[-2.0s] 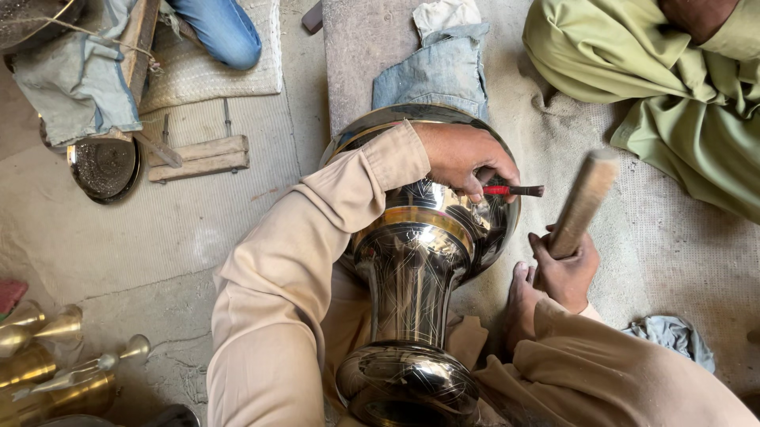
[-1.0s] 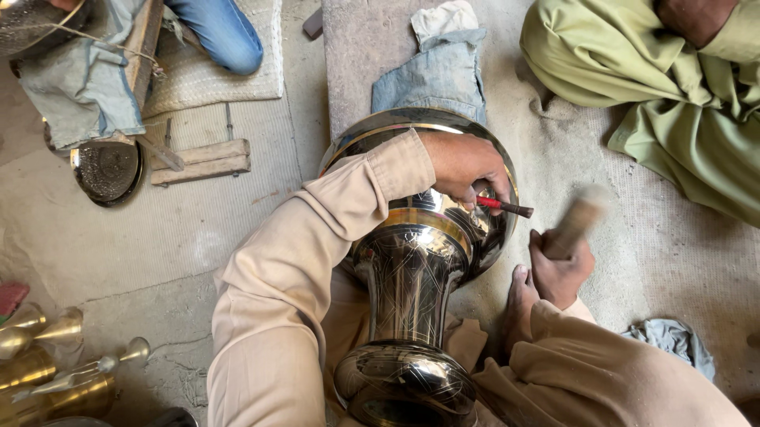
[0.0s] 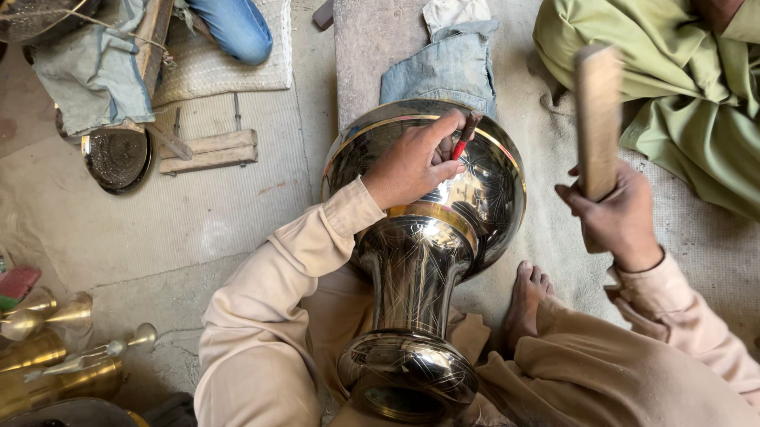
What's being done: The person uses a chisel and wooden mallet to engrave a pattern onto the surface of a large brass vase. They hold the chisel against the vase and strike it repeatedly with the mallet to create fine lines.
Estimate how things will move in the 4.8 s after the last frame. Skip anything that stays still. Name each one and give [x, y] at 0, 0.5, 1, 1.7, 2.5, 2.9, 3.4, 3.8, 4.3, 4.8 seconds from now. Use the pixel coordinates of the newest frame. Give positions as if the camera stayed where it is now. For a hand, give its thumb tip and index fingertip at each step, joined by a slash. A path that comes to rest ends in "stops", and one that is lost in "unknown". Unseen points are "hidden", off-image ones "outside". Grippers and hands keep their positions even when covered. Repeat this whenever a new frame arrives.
red-handled metal chisel: [464, 139] [491, 161] [493, 184] [483, 188] [467, 174] [458, 163] [427, 151] [390, 162] [428, 169] [472, 205]
wooden stick mallet: [597, 145] [580, 159] [561, 202] [589, 212] [536, 191] [591, 173] [556, 91] [479, 129] [496, 200] [508, 237]
left hand: [465, 168]/[465, 123] [471, 189]/[501, 153] [463, 197]/[497, 177] [457, 205]/[487, 182] [446, 196]/[479, 166] [438, 191]/[462, 156] [425, 182]/[427, 144] [406, 188]/[396, 171] [436, 195]/[438, 163] [441, 221]/[475, 213]
right hand: [561, 191]/[575, 177] [552, 205]/[568, 190] [533, 227]/[550, 220] [529, 226]/[544, 223] [526, 226]/[540, 220] [533, 213]/[546, 205] [532, 169]/[551, 144] [525, 143]/[525, 134] [495, 251]/[507, 232] [497, 279]/[506, 260]

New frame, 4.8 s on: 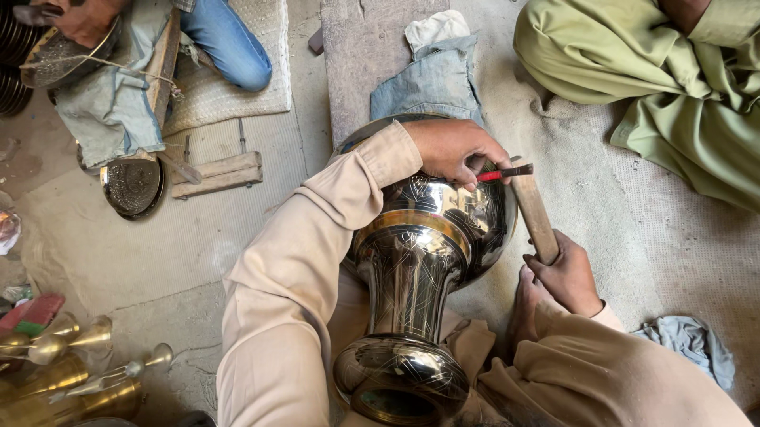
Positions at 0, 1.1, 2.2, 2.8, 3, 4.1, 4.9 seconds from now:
red-handled metal chisel: [502, 173] [470, 157] [401, 188] [454, 183] [468, 200] [445, 211] [430, 222]
wooden stick mallet: [536, 216] [557, 136] [482, 145] [525, 173] [534, 195] [533, 202] [528, 189]
left hand: [470, 191]/[506, 182] [458, 188]/[470, 153] [424, 201]/[407, 184] [446, 213]/[456, 176] [449, 227]/[464, 204] [437, 240]/[446, 206] [428, 254]/[431, 217]
right hand: [526, 258]/[534, 239] [550, 197]/[569, 176] [515, 158]/[507, 135] [552, 228]/[554, 202] [540, 250]/[553, 223] [539, 256]/[555, 239] [532, 263]/[538, 232]

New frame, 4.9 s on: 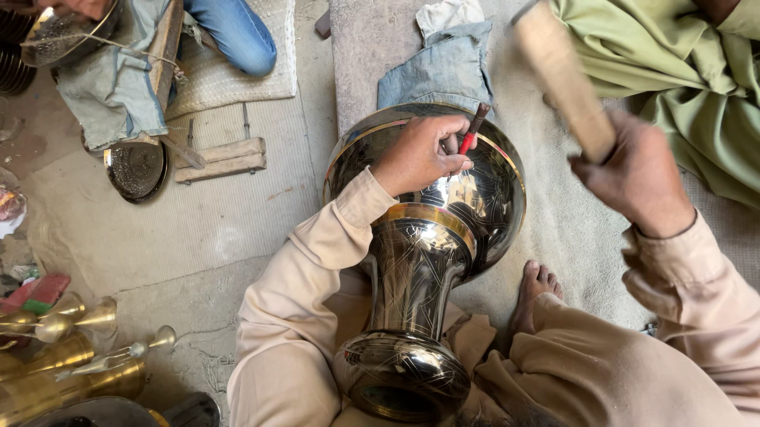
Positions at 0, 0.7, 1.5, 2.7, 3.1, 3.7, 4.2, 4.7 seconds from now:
red-handled metal chisel: [471, 130] [506, 140] [486, 146] [491, 163] [503, 186] [508, 185] [512, 209] [508, 206]
wooden stick mallet: [570, 93] [550, 188] [558, 137] [556, 163] [584, 200] [541, 223] [566, 223] [568, 223]
left hand: [470, 164]/[472, 125] [487, 172]/[517, 146] [476, 179]/[489, 141] [476, 195]/[493, 160] [479, 211]/[493, 199] [482, 208]/[513, 190] [479, 227]/[506, 219] [479, 227]/[501, 220]
right hand: [575, 169]/[580, 137] [542, 238]/[557, 211] [571, 197]/[579, 161] [558, 223]/[569, 196] [542, 238]/[560, 219] [522, 267]/[538, 248] [535, 266]/[554, 254] [537, 264]/[556, 249]

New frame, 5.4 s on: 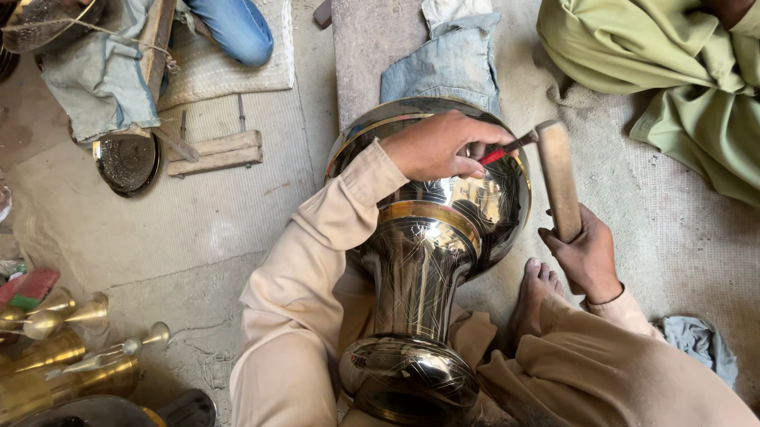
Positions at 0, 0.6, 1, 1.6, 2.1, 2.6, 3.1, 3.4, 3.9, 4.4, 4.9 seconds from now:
red-handled metal chisel: [506, 148] [494, 136] [456, 127] [417, 153] [409, 150] [414, 144] [446, 114] [465, 102] [493, 108] [481, 104] [465, 104]
wooden stick mallet: [562, 193] [570, 148] [553, 93] [503, 97] [521, 100] [496, 106] [538, 57] [551, 115] [573, 110] [569, 71] [566, 38]
left hand: [485, 178]/[520, 140] [477, 168]/[499, 129] [461, 159]/[458, 117] [441, 166]/[421, 154] [438, 162]/[414, 153] [441, 154]/[419, 147] [458, 145]/[452, 127] [469, 133]/[472, 97] [481, 142]/[502, 95] [478, 134]/[484, 83] [473, 134]/[460, 109]
right hand: [542, 231]/[555, 211] [570, 198]/[584, 174] [580, 155]/[581, 119] [552, 111]/[539, 79] [554, 109]/[534, 64] [515, 88]/[523, 78] [584, 81]/[584, 52] [576, 163]/[575, 130] [582, 158]/[598, 125] [592, 130]/[602, 86] [592, 100]/[594, 61]

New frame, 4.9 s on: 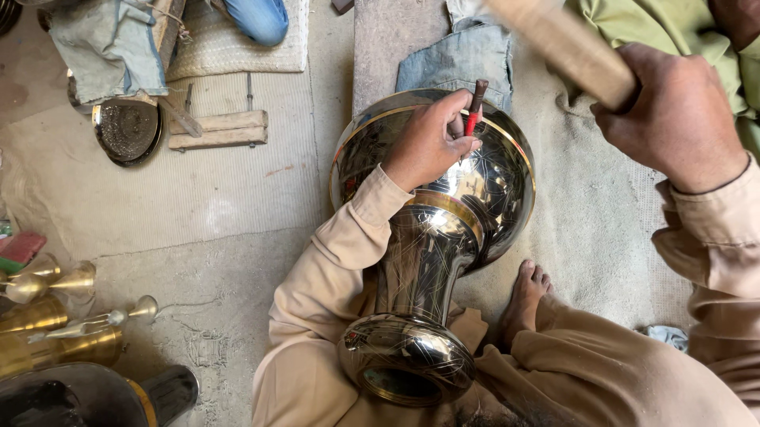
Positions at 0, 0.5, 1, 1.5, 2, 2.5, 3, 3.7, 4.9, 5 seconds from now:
red-handled metal chisel: [474, 111] [418, 143] [418, 142] [428, 143] [435, 138] [451, 111] [468, 99] [496, 101] [504, 111] [501, 109]
wooden stick mallet: [576, 53] [537, 126] [509, 87] [500, 105] [505, 97] [550, 123] [558, 41] [571, 73] [575, 84] [570, 84]
left hand: [480, 141]/[469, 116] [447, 153]/[426, 143] [445, 146]/[422, 142] [449, 143]/[436, 132] [459, 147]/[438, 141] [466, 141]/[453, 107] [473, 131]/[475, 102] [483, 134]/[501, 109] [491, 142]/[505, 119] [485, 141]/[496, 123]
right hand: [598, 115]/[602, 78] [579, 154]/[571, 139] [540, 101]/[534, 63] [519, 91]/[521, 53] [523, 59]/[515, 42] [581, 129]/[577, 115] [599, 98]/[598, 71] [580, 137]/[590, 100] [563, 142]/[581, 117] [567, 148]/[579, 123]

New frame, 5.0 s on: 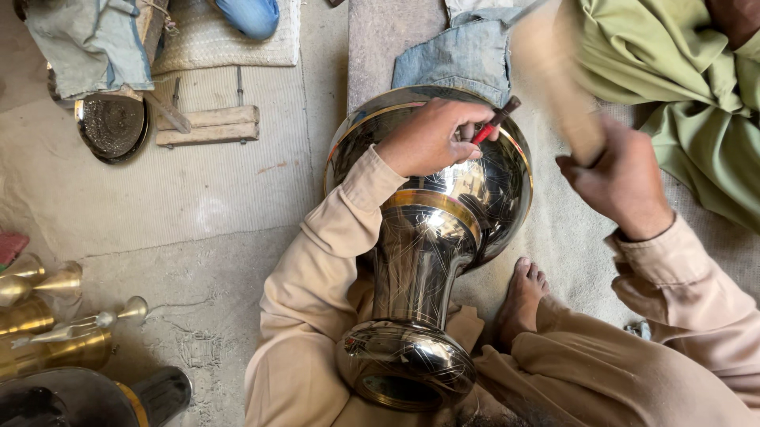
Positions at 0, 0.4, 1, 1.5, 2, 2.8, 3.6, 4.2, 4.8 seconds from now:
red-handled metal chisel: [494, 122] [454, 117] [440, 117] [443, 118] [428, 134] hidden [439, 145] [442, 130] [469, 90]
wooden stick mallet: [564, 95] [573, 45] [567, 111] [555, 75] [543, 95] [535, 130] [556, 131] [562, 107] [610, 71]
left hand: [478, 155]/[489, 136] [462, 148]/[456, 131] [460, 140]/[445, 116] [464, 136]/[450, 115] [454, 142]/[433, 131] [455, 150]/[440, 132] [462, 149]/[451, 137] [467, 141]/[448, 134] [484, 116]/[482, 97]
right hand: [562, 160]/[573, 134] [576, 108]/[585, 70] [595, 117]/[577, 91] [584, 71]/[557, 26] [543, 74]/[488, 35] [540, 134]/[487, 90] [553, 128]/[515, 77] [572, 92]/[527, 46] [633, 88]/[630, 36]

